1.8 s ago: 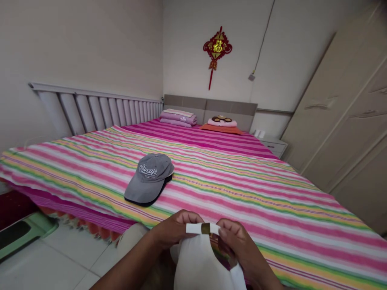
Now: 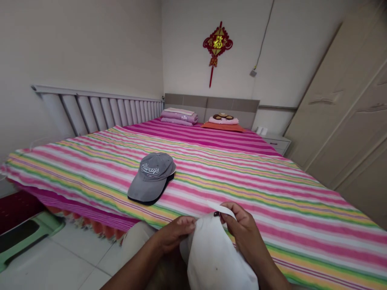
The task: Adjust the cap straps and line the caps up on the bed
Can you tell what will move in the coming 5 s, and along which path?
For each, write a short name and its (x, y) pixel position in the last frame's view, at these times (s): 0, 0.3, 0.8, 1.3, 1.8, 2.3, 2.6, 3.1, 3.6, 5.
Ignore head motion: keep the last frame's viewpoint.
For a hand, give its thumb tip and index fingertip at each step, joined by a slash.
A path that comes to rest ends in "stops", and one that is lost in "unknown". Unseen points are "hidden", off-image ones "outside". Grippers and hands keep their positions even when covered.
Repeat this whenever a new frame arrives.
white CK baseball cap: (218, 258) (226, 243) (202, 199) (155, 154) (150, 166) (149, 175) (149, 175) (149, 175) stops
left hand: (195, 226)/(201, 230) (179, 251)/(183, 242) (168, 203)/(169, 197) (135, 174)/(137, 167) (130, 181)/(129, 176) (127, 191)/(125, 188) (129, 194)/(127, 195) (138, 190)/(136, 183) (141, 192)/(139, 183) (142, 193)/(140, 185)
right hand: (220, 211)/(221, 212) (238, 192)/(234, 194) (257, 210)/(257, 211) (255, 217)/(256, 218) (253, 217)/(255, 218) (254, 218)/(256, 218) (253, 218)/(256, 218) (254, 218)/(256, 219) (254, 217)/(255, 218) (249, 218)/(247, 219)

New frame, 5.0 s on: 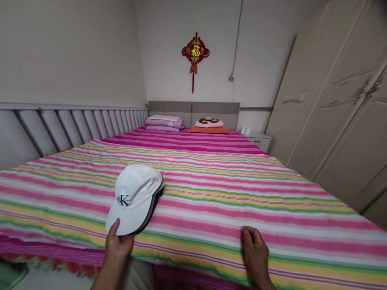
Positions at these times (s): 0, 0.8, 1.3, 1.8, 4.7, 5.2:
white CK baseball cap: (134, 197) (134, 197) (133, 197) (133, 197) (129, 180) (167, 177)
left hand: (123, 220)/(120, 210) (127, 222)/(124, 211) (143, 243)/(142, 239) (186, 259)/(180, 276) (107, 207)/(103, 203) (156, 224)/(151, 206)
right hand: (244, 228)/(242, 230) (245, 230)/(243, 230) (237, 237)/(236, 236) (212, 271)/outside unknown

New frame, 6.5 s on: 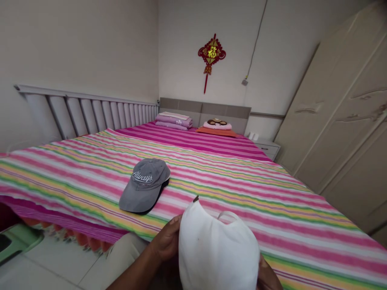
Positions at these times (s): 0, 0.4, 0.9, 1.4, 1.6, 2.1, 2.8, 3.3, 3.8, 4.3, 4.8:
white CK baseball cap: (218, 250) (202, 257) (193, 274) (191, 278) (191, 279) (192, 277) (193, 282) (194, 284) (195, 289) (196, 288) outside
left hand: (187, 220)/(191, 221) (187, 220)/(191, 219) (195, 236)/(195, 233) (199, 232)/(196, 235) (200, 233)/(197, 235) (206, 237)/(206, 230) (196, 227)/(199, 225) (198, 230)/(200, 224) (204, 242)/(204, 231) (203, 241)/(204, 229) (206, 237)/(206, 237)

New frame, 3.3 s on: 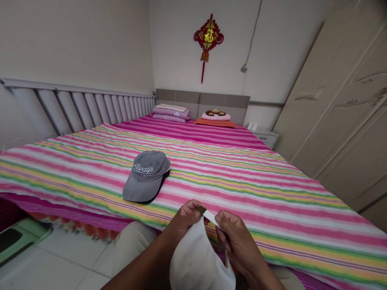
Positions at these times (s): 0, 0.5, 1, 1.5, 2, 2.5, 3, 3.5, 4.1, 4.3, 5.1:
white CK baseball cap: (198, 259) (199, 264) (200, 263) (201, 268) (200, 269) (205, 265) (205, 262) (204, 257) (216, 244) (222, 237) (230, 224)
left hand: (201, 214)/(201, 209) (206, 224)/(206, 214) (205, 223)/(205, 213) (208, 219)/(208, 220) (205, 223)/(205, 226) (200, 218)/(198, 220) (198, 215)/(195, 219) (193, 204)/(191, 207) (188, 194)/(194, 198) (187, 209)/(196, 213) (202, 206)/(212, 209)
right hand: (214, 213)/(221, 230) (212, 216)/(216, 232) (215, 222)/(219, 234) (215, 220)/(219, 233) (215, 213)/(216, 230) (219, 221)/(225, 238) (221, 214)/(222, 231) (232, 223)/(217, 222) (253, 231)/(239, 230) (249, 212)/(234, 214) unknown

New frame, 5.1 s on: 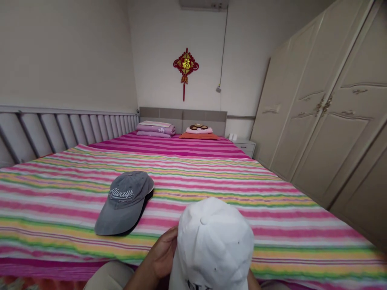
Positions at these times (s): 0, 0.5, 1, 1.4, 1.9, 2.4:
white CK baseball cap: (213, 245) (203, 233) (202, 238) (203, 241) (208, 241) (210, 236)
left hand: (185, 229)/(195, 231) (177, 218)/(187, 218) (177, 224)/(195, 222) (180, 225)/(199, 231) (187, 219)/(211, 222) (187, 213)/(213, 219)

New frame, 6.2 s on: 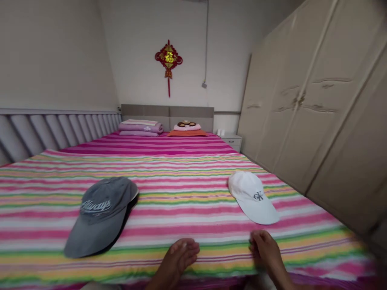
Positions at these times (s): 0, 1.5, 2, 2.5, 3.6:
gray Always baseball cap: (103, 213) (101, 214) (97, 198) (130, 191) (186, 269)
left hand: (186, 242)/(191, 243) (81, 255)/(79, 256) (77, 220)/(75, 215) (117, 225)/(112, 211) (149, 236)/(158, 231)
right hand: (250, 232)/(253, 237) (186, 285)/outside unknown

